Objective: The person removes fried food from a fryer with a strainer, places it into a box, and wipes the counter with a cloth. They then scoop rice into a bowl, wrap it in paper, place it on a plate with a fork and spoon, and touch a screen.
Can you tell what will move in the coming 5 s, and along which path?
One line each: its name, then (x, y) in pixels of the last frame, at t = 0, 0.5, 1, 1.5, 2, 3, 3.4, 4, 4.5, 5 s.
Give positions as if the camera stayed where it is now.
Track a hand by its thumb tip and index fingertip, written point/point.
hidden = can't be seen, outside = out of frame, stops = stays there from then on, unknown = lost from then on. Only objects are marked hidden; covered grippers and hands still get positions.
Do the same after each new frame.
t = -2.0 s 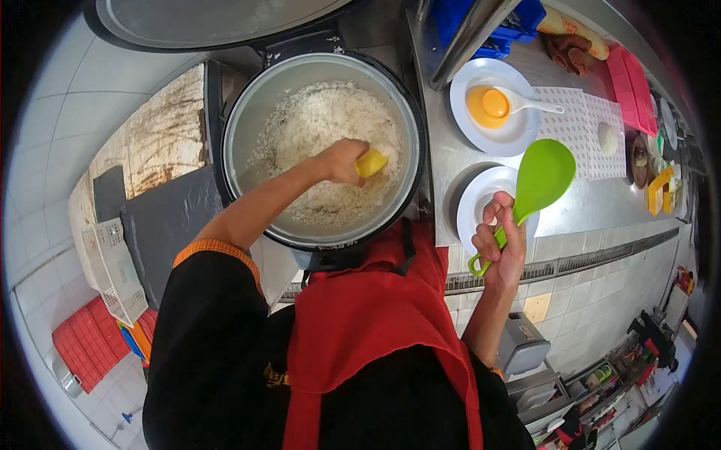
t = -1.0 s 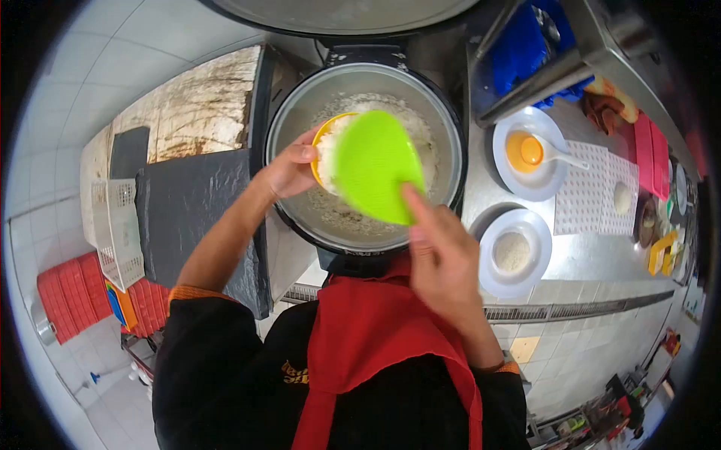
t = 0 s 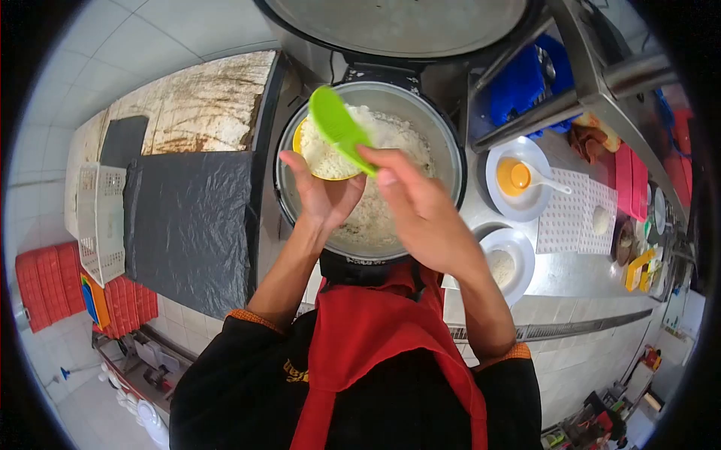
yellow bowl: (323, 153) (362, 169) (334, 187) (310, 167) (413, 183) (565, 210) (547, 178) (525, 170) stops
green rice paddle: (341, 133) (339, 162) (364, 151) (376, 189) (512, 205) (520, 198) stops
rice cooker lid: (397, 22) (397, 22) (397, 22) (397, 22) (397, 22) (397, 22) outside (330, 93) (369, 166) (442, 184)
left hand: (274, 155)/(338, 118) (288, 178)/(350, 144) (296, 197)/(339, 163) (296, 190)/(314, 151) (394, 182)/(447, 168) (590, 200)/(576, 171) unknown
right hand: (384, 181)/(371, 157) (364, 203)/(354, 177) (386, 191)/(370, 166) (399, 216)/(391, 199) (524, 226)/(527, 216) (574, 229)/(579, 220) (561, 207)/(565, 200) (594, 225)/(600, 222) (601, 191)/(600, 178) (609, 212)/(609, 207)

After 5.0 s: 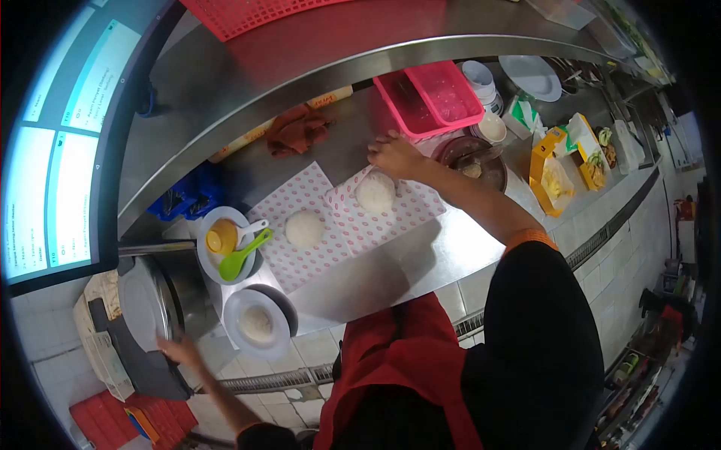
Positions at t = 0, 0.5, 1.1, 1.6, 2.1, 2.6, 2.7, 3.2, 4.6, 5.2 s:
rice portion with patterned wrapping paper: (376, 196) (384, 204) (389, 211) (390, 210) (388, 209) (387, 207) (385, 208) (378, 216) (385, 211) (385, 220)
left hand: (182, 324)/(161, 325) (352, 199)/(354, 192) (377, 235)/(376, 227) (411, 247)/(400, 229) (412, 240)/(404, 231) (393, 235)/(391, 228) (390, 238)/(388, 229) (359, 233)/(355, 229) (361, 207)/(359, 191) (364, 230)/(366, 226)
right hand: (379, 169)/(379, 162) (417, 184)/(414, 177) (446, 197)/(449, 191) (434, 214)/(441, 202) (443, 212)/(455, 191) (408, 224)/(400, 210) (401, 229)/(394, 217) (404, 221)/(403, 216) (406, 203)/(411, 192) (410, 227)/(407, 216)

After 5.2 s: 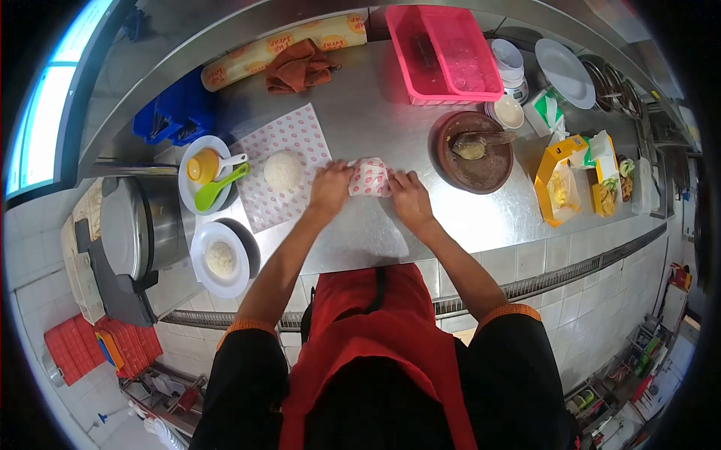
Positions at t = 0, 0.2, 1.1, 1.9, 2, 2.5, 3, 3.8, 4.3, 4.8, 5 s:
rice portion with patterned wrapping paper: (370, 178) (369, 178) (377, 245) (376, 248) (376, 248) (371, 254) (371, 248) (376, 239) (389, 212) stops
left hand: (345, 183)/(348, 179) (340, 200)/(349, 180) (352, 246)/(356, 237) (355, 239)/(361, 230) (358, 243)/(372, 231) (360, 253)/(366, 238) (380, 259)/(370, 232) (366, 243)/(358, 222) (319, 223)/(320, 209) (281, 216)/(281, 211) (290, 225)/(284, 210)
right hand: (394, 191)/(393, 178) (396, 205)/(395, 189) (407, 270)/(399, 257) (398, 262)/(398, 250) (398, 257)/(400, 246) (382, 248)/(381, 238) (379, 227)/(375, 222) (379, 210)/(373, 219) (397, 191)/(401, 186) (321, 200)/(329, 182) (322, 191)/(337, 176)

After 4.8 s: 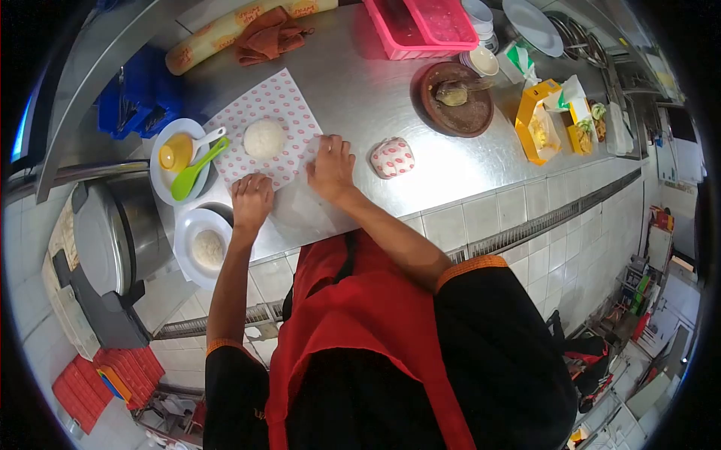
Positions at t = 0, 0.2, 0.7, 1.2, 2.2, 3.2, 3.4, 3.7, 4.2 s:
rice portion with patterned wrapping paper: (265, 139) (265, 139) (265, 138) (295, 155) (297, 147) (296, 146) (296, 147) (295, 145) (290, 156)
left hand: (268, 187)/(268, 182) (280, 194)/(272, 179) (281, 188)/(272, 175) (272, 198)/(276, 190) (319, 193)/(303, 167) (320, 194)/(305, 167) unknown
right hand: (310, 162)/(317, 142) (309, 154)/(323, 136) (318, 143)/(333, 127) (314, 197)/(313, 187) (294, 109)/(294, 95) (273, 119)/(280, 104) (264, 139)/(259, 119) (307, 122)/(308, 114) (296, 164)/(291, 156)

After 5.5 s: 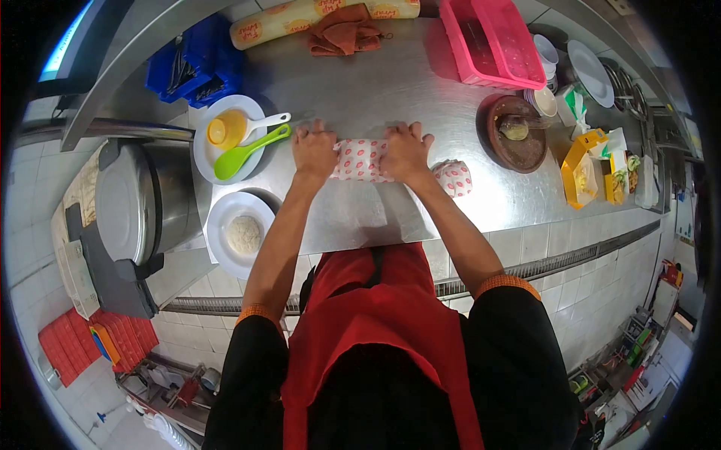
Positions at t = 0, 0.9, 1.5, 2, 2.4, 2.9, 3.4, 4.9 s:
rice portion with patterned wrapping paper: (359, 160) (366, 215) (366, 215) (364, 213) (363, 212) (359, 221) (355, 176) (472, 190)
left hand: (330, 147)/(329, 141) (346, 254)/(346, 232) (349, 243)/(347, 228) (342, 234)/(345, 227) (341, 224)/(343, 213) (341, 223)/(347, 204) (367, 193)/(354, 159) (447, 185)/(428, 157)
right hand: (389, 159)/(392, 135) (391, 250)/(393, 219) (401, 234)/(395, 222) (399, 223)/(391, 218) (395, 221)/(387, 217) (383, 224)/(382, 215) (367, 156)/(369, 152) (495, 182)/(488, 177)

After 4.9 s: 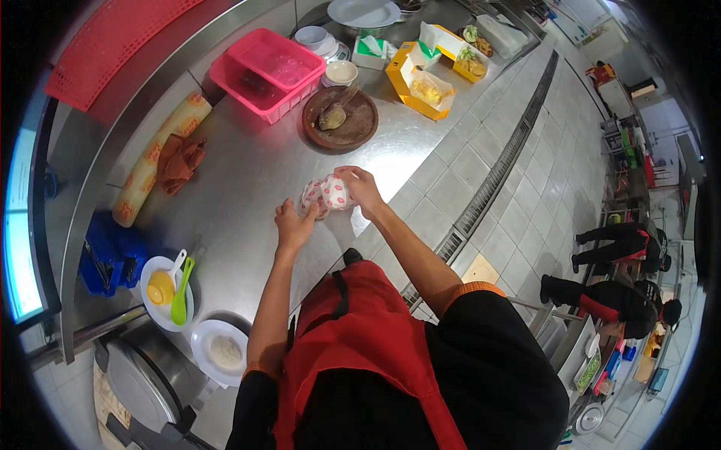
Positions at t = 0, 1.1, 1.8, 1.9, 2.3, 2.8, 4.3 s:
rice portion with patterned wrapping paper: (336, 192) (339, 178) stops
left hand: (315, 207)/(289, 199) (317, 200)/(300, 197) (253, 358)/(253, 372) (250, 368)/(251, 379) (267, 374)/(263, 378) (131, 324)/(126, 321) (166, 305)/(174, 290)
right hand: (339, 172)/(335, 173) (334, 159)/(333, 160) (323, 188)/(323, 175) (266, 227)/(260, 214) (133, 282)/(133, 270) (128, 268)/(135, 266) (229, 305)/(231, 311)

